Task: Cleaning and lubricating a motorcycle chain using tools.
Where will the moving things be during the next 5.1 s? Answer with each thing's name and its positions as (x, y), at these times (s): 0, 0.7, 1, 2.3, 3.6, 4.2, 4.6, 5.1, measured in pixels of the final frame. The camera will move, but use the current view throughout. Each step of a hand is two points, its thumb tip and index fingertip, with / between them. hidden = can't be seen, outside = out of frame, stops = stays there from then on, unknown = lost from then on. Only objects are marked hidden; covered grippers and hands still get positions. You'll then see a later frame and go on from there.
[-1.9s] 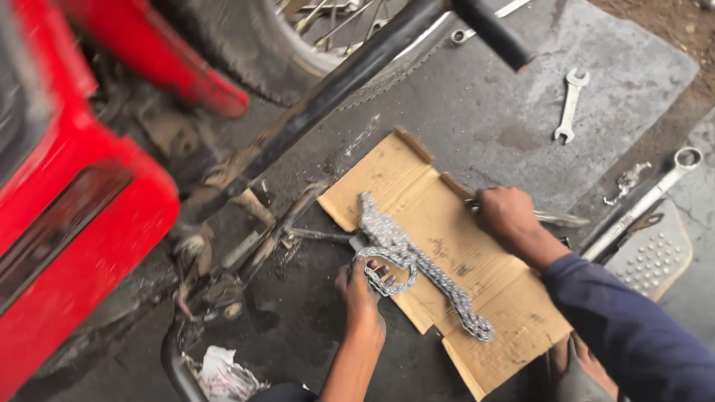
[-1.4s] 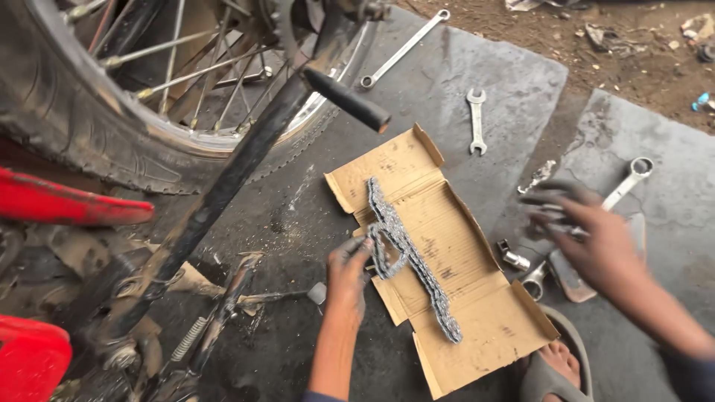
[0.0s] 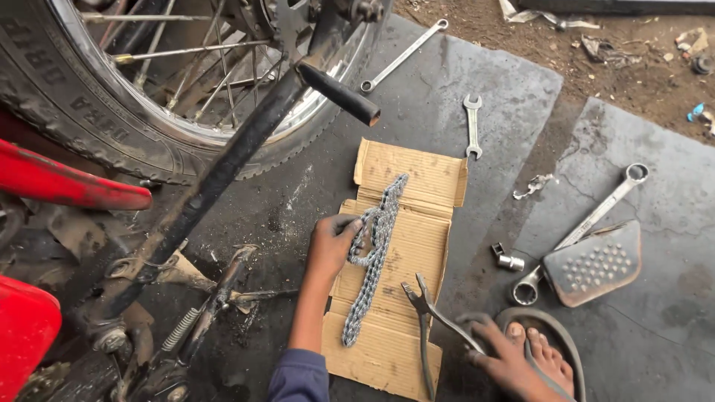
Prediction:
metal pliers: (431, 318) (570, 319) (671, 320) (389, 276) (376, 272) (384, 283) (425, 298) (411, 295)
left hand: (359, 225)/(362, 224) (346, 232)/(349, 225) (349, 237)/(353, 226) (348, 261)/(350, 241) (340, 259)/(343, 254) (344, 266)/(347, 259) (347, 266)/(349, 256) (358, 270)/(359, 260)

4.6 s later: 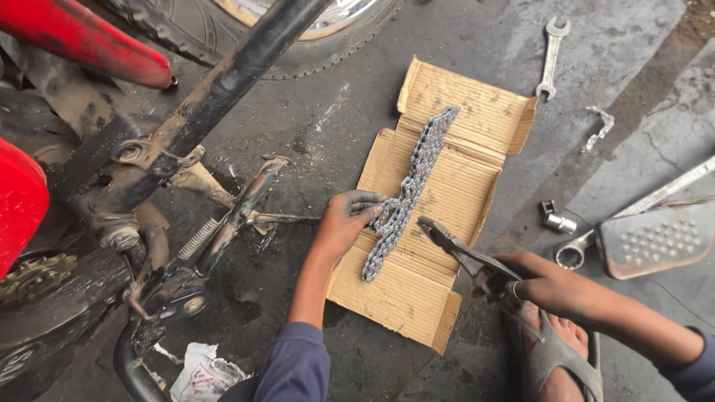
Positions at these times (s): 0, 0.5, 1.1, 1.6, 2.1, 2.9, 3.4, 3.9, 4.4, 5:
silver motorcycle chain: (408, 195) (413, 194) (415, 196) (413, 196) (411, 196) (420, 201) (426, 202) (424, 203) (423, 203) (418, 203)
metal pliers: (467, 257) (457, 252) (457, 258) (455, 260) (445, 260) (517, 217) stops
left hand: (380, 210)/(384, 199) (393, 217)/(395, 205) (398, 216)/(398, 206) (398, 215)/(397, 205) (398, 215)/(396, 203) (406, 224)/(396, 203) (419, 221)/(402, 217) (418, 223)/(405, 220) stops
right hand: (510, 289)/(495, 262) (503, 287)/(486, 262) (503, 311)/(475, 269) (508, 310)/(478, 288) (500, 315)/(475, 286) (447, 254)/(454, 234) (418, 251)/(425, 244) (416, 251)/(428, 230) stops

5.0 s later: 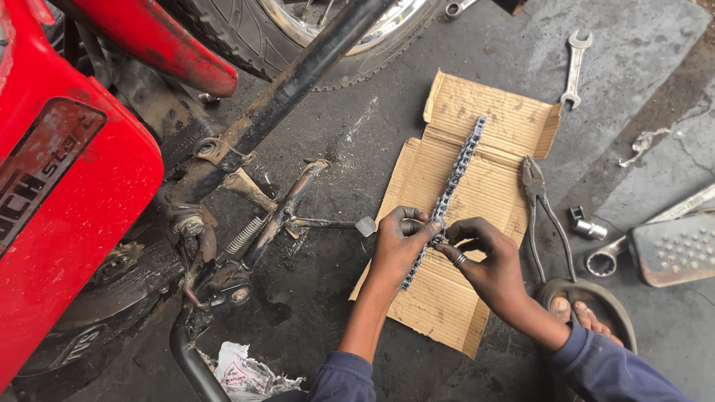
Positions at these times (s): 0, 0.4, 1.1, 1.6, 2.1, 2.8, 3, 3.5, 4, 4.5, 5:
small metal chain clip: hidden hidden hidden (443, 244) (444, 250) (479, 224) stops
left hand: (438, 226)/(427, 219) (437, 226)/(428, 219) (441, 230)/(428, 217) (442, 229)/(430, 221) (436, 229)/(426, 220) (416, 233)/(412, 216) (415, 233)/(410, 218) (435, 239)/(429, 228) (435, 244)/(430, 228) (422, 239)/(419, 223) (423, 243)/(418, 226)
right hand: (441, 250)/(450, 231) (441, 253)/(450, 231) (435, 260)/(446, 245) (439, 254)/(453, 238) (456, 259)/(449, 243) (495, 229)/(497, 212) (497, 238)/(497, 224) (444, 242)/(439, 248) (441, 245)/(440, 255) (443, 257)/(446, 243) (444, 249)/(423, 230)

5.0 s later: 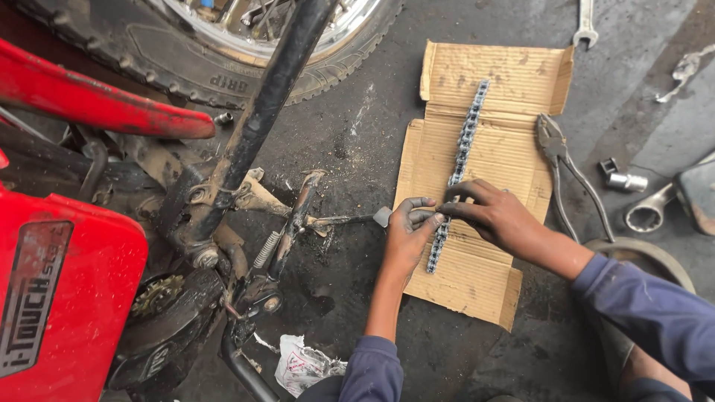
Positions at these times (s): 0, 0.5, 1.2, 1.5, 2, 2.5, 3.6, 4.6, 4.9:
silver motorcycle chain: (458, 179) (446, 184) (418, 210) (419, 221) (421, 217) (422, 215) (423, 193) (426, 208) (424, 209)
metal pliers: (566, 172) (566, 172) (566, 172) (566, 172) (566, 172) (566, 172) (566, 172) (540, 156) (546, 164)
left hand: (441, 218)/(433, 202) (433, 233)/(418, 218) (421, 232)/(404, 236) (426, 236)/(406, 241) (425, 236)/(410, 240) (426, 238)/(409, 242) (401, 237)/(398, 233) (411, 246)/(411, 241) (409, 247)/(412, 245)
right hand: (463, 221)/(438, 205) (437, 215)/(430, 200) (427, 231)/(415, 214) (437, 229)/(417, 213) (436, 228)/(418, 213) (433, 228)/(417, 214) (539, 197)/(548, 157) (519, 183)/(550, 164) (531, 192)/(519, 167)

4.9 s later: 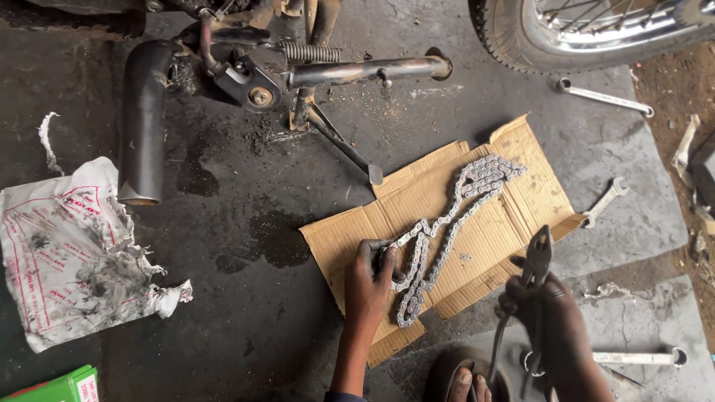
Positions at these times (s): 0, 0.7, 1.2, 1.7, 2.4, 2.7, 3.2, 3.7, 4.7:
silver motorcycle chain: (445, 229) (448, 230) (449, 225) (448, 228) (446, 223) (448, 225) (443, 235) (445, 232) (446, 244)
metal pliers: (527, 290) (449, 303) (461, 296) (448, 283) (450, 289) (450, 294) (449, 307) (460, 307) (510, 294)
left hand: (394, 249)/(393, 251) (396, 252)/(392, 254) (395, 247)/(394, 248) (383, 247)/(384, 246) (382, 250)/(381, 246) (388, 256)/(381, 239) (388, 258)/(383, 247) (391, 258)/(387, 248) (398, 260)/(390, 257)
right hand: (519, 298)/(513, 274) (451, 333)/(447, 286) (439, 322)/(452, 284) (427, 312)/(436, 276) (423, 325)/(431, 278) (417, 333)/(429, 285) (421, 342)/(428, 299) (418, 328)/(435, 287) (474, 316)/(497, 283)

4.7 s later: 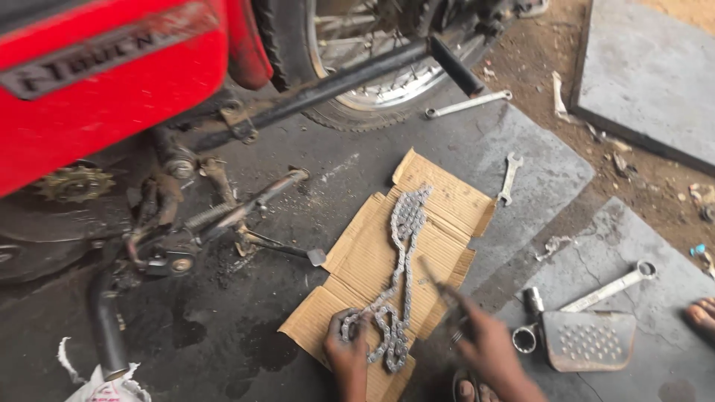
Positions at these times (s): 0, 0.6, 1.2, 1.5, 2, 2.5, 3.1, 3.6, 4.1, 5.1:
silver motorcycle chain: (397, 279) (398, 281) (384, 292) (392, 283) (388, 285) (393, 287) (395, 288) (399, 285) (393, 290) (393, 292)
metal pliers: (450, 301) (468, 273) stops
left hand: (363, 315)/(357, 316) (370, 318)/(363, 308) (358, 337)/(350, 325) (365, 329)/(357, 315) (361, 321)/(352, 313) (362, 315)/(358, 313) (362, 316)/(363, 315) (367, 317)/(363, 317) (365, 323)/(366, 317) (360, 326)/(362, 320)
right hand: (449, 330)/(453, 291) (447, 295)/(441, 269) (370, 324)/(357, 311) (374, 322)/(360, 304) (369, 314)/(364, 302) (383, 317)/(370, 298) (388, 324)/(383, 300) (381, 324)/(379, 306) (375, 324)/(365, 311) (379, 314)/(373, 311)

